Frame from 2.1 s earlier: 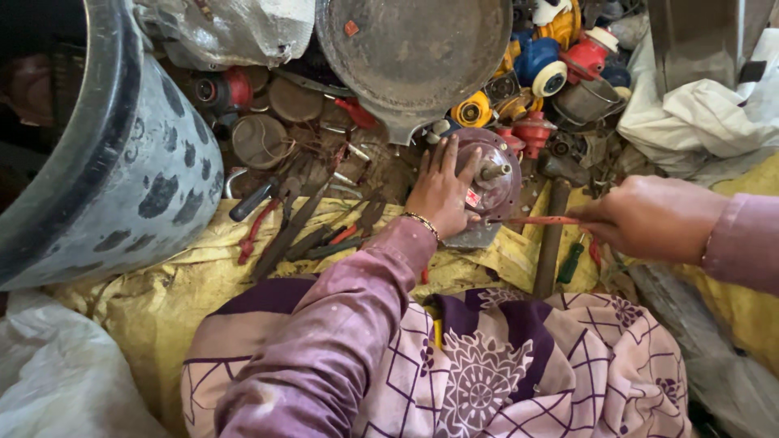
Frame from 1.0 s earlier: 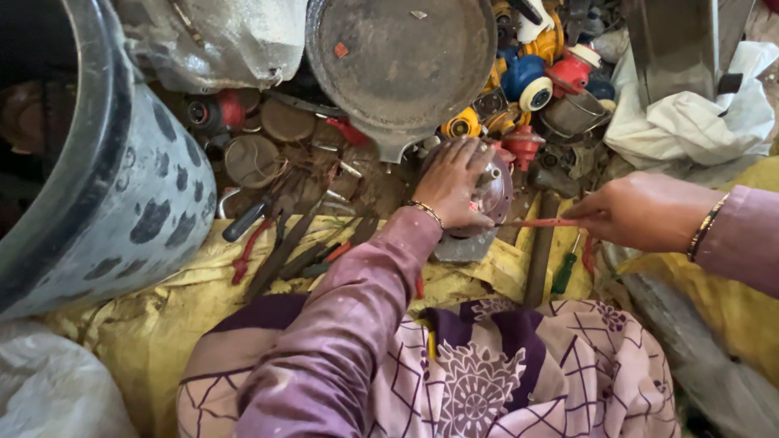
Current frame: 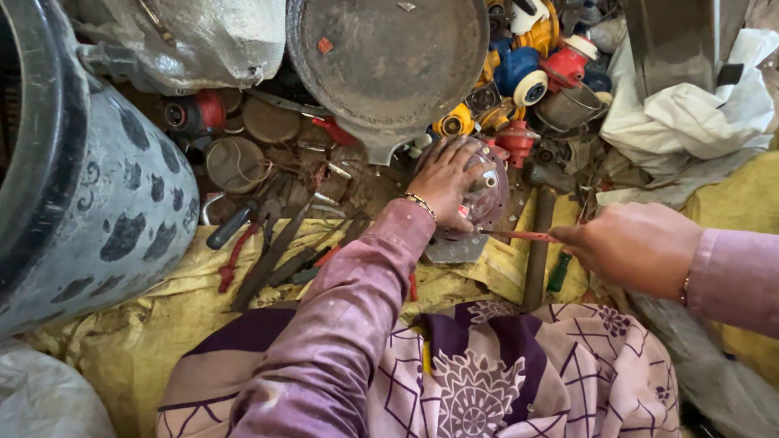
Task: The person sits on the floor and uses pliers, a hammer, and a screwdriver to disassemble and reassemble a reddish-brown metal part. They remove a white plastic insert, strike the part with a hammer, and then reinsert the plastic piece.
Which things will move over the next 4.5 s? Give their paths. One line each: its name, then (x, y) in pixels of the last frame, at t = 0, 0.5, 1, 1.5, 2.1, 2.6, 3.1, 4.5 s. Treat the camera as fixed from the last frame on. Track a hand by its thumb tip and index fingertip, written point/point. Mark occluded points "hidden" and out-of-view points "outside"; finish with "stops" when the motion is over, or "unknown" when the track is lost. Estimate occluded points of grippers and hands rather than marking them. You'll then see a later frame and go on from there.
reddish-brown round metal part: (469, 184) (468, 181) (469, 180) (468, 181) (469, 181) (469, 182) (470, 183) (436, 185)
red-handled screwdriver: (542, 236) (540, 238) (541, 236) (541, 238) (540, 237) (540, 237) (530, 233) (639, 177)
left hand: (465, 230)/(491, 164) (467, 226)/(491, 163) (470, 225)/(491, 161) (470, 227)/(491, 162) (470, 223)/(491, 165) (470, 228)/(493, 159) (473, 226)/(492, 164) (454, 150)/(445, 158)
right hand: (573, 253)/(560, 238) (579, 258)/(560, 241) (572, 257)/(561, 243) (600, 261)/(552, 228) (565, 253)/(556, 242) (571, 255)/(574, 244) (554, 246)/(545, 235) (604, 190)/(597, 207)

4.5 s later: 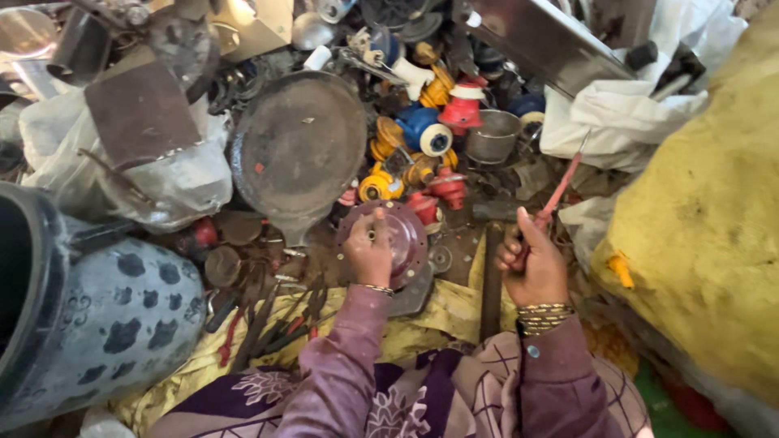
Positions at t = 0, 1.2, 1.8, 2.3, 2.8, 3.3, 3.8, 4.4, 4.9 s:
reddish-brown round metal part: (385, 243) (535, 191) stops
red-handled screwdriver: (557, 195) (599, 205) (580, 214) (573, 213) (573, 214) (551, 204) (471, 221) (432, 257) (368, 316)
metal fan with shaft and bent blades: (183, 58) (183, 58) (195, 48) (202, 70) (295, 188) (294, 244) (198, 298) (178, 309) (244, 279)
folded metal fan blade: (142, 114) (142, 114) (158, 107) (251, 118) (360, 220) (362, 248) (273, 303) (250, 312) (358, 260)
left hand: (380, 214)/(384, 220) (446, 173)/(424, 137) (118, 114)/(132, 128) (259, 146)/(254, 150) (393, 243)/(393, 238) (409, 273)/(419, 276) (20, 355)/(42, 341) (123, 354)/(209, 331) (152, 318)/(197, 315)
right hand: (526, 215)/(526, 233) (553, 220)/(553, 236) (546, 219)/(547, 231) (540, 217)/(541, 230) (541, 212)/(540, 224) (527, 211)/(532, 223) (489, 247)/(515, 243) (378, 261)/(390, 235) (331, 292)/(313, 235)

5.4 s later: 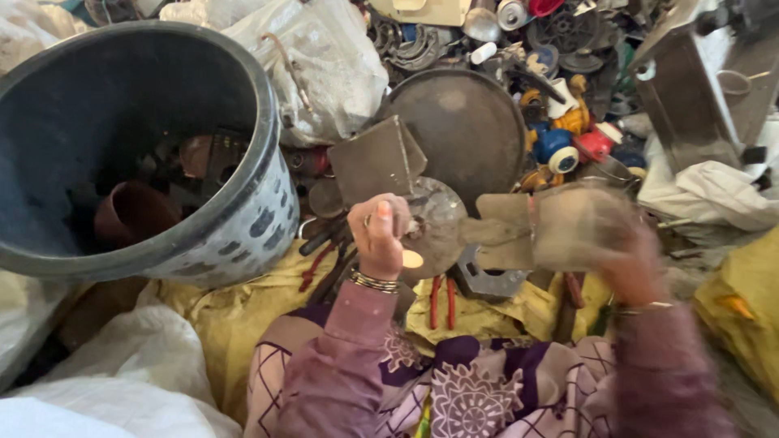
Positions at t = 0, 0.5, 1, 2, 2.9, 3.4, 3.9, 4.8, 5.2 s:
metal fan with shaft and bent blades: (424, 227) (427, 228) (425, 232) (434, 228) (444, 225) (428, 234) (441, 231) (451, 227) (456, 224)
folded metal fan blade: (575, 227) (575, 261) (559, 270) (632, 250) (608, 249) (606, 258) stops
left hand: (392, 204)/(405, 227) (380, 206)/(392, 237) (384, 208)/(391, 237) (417, 198)/(416, 221) (424, 187)/(418, 216) (439, 209)/(432, 228) (457, 194)/(444, 211) (437, 188)/(430, 209) (438, 185)/(433, 209)
right hand: (557, 251)/(566, 208) (605, 281)/(597, 269) (598, 273)/(578, 272) (668, 271)/(662, 255) (632, 266)/(659, 257) (525, 247)/(519, 250) (411, 320)/(435, 298) (480, 296)/(481, 265) (473, 294)/(470, 269)

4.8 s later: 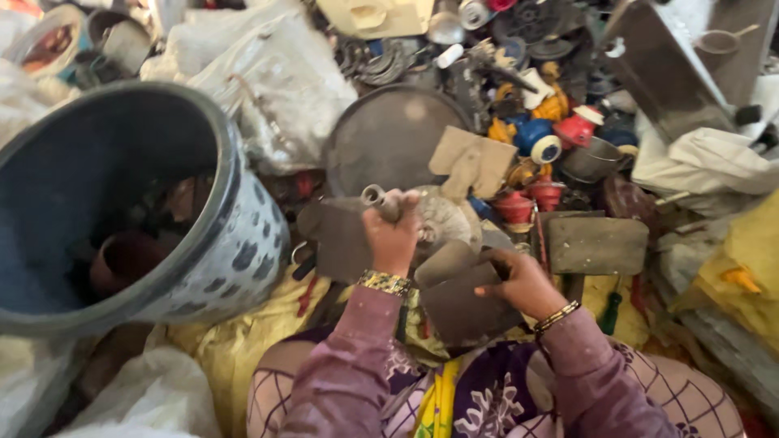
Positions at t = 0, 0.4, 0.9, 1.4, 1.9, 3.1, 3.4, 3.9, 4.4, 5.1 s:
metal fan with shaft and bent blades: (436, 231) (440, 228) (437, 229) (440, 235) (437, 238) (419, 258) (415, 253) (403, 236) stops
left hand: (411, 195)/(411, 215) (417, 191)/(418, 214) (398, 184)/(407, 202) (412, 187)/(413, 206) (421, 190)/(419, 207) (422, 224)/(422, 242) (411, 213)/(413, 236) (438, 226)/(427, 228) (430, 224)/(425, 227) (422, 216)/(415, 229)
right hand: (475, 296)/(475, 265) (468, 295)/(462, 270) (414, 308)/(422, 298) (456, 344)/(444, 323) (488, 395)/(473, 369) (492, 334)/(520, 304) (493, 314)/(528, 285) (502, 283)/(527, 250) (484, 232)/(494, 201) (529, 251)/(557, 224)

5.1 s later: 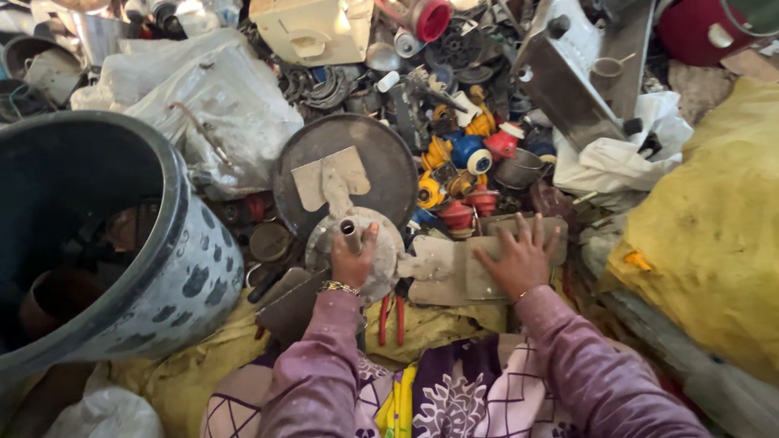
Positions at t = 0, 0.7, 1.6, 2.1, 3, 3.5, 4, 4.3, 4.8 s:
metal fan with shaft and bent blades: (355, 253) (361, 251) (359, 259) (357, 252) (365, 253) (371, 250) (363, 254) (384, 266) (360, 267)
folded metal fan blade: (526, 236) (526, 236) (526, 236) (526, 236) (533, 243) (623, 206) (496, 227) (503, 240) (450, 299)
left hand: (374, 229)/(369, 243) (376, 230)/(372, 245) (371, 230)/(368, 247) (370, 233)/(367, 246) (367, 231)/(367, 247) (369, 232)/(370, 245) (363, 237)/(361, 248) (382, 277)/(350, 250) (397, 374)/(404, 370)
right hand: (475, 253)/(496, 226) (497, 251)/(507, 230) (474, 262)/(495, 233) (475, 257)/(491, 233) (538, 253)/(568, 256) (633, 237)/(624, 227) (539, 242)/(518, 252) (545, 256)/(521, 255) (485, 267)/(466, 264)

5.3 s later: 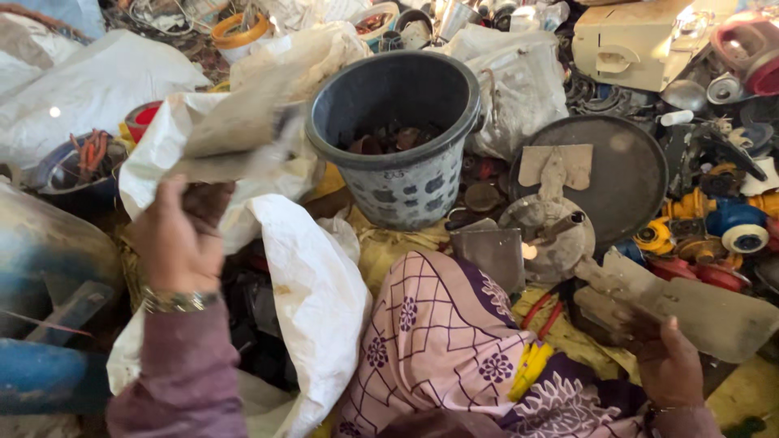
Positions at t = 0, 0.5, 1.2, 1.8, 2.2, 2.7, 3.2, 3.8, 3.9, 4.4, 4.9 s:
metal fan with shaft and bent blades: (547, 237) (547, 237) (551, 256) (551, 243) (535, 236) (548, 233) (550, 248) (548, 248) (548, 249) (557, 245) (538, 248)
left hand: (181, 182)/(194, 176) (234, 138)/(248, 143) (603, 242)/(602, 236) (587, 239)/(570, 245) (576, 240)/(550, 239) (601, 249)/(565, 250) (583, 248)/(560, 254) (588, 249)/(578, 249) (587, 248)/(578, 250) (585, 244)/(570, 251) (588, 252)/(569, 249)
right hand: (672, 317)/(637, 306) (662, 324)/(638, 316) (730, 362)/(699, 351) (684, 305)/(739, 308) (695, 321)/(722, 323) (745, 336)/outside (578, 293)/(639, 270) (542, 284)/(585, 261) (541, 285)/(585, 262) (632, 288)/(672, 266) (698, 309)/(757, 297)

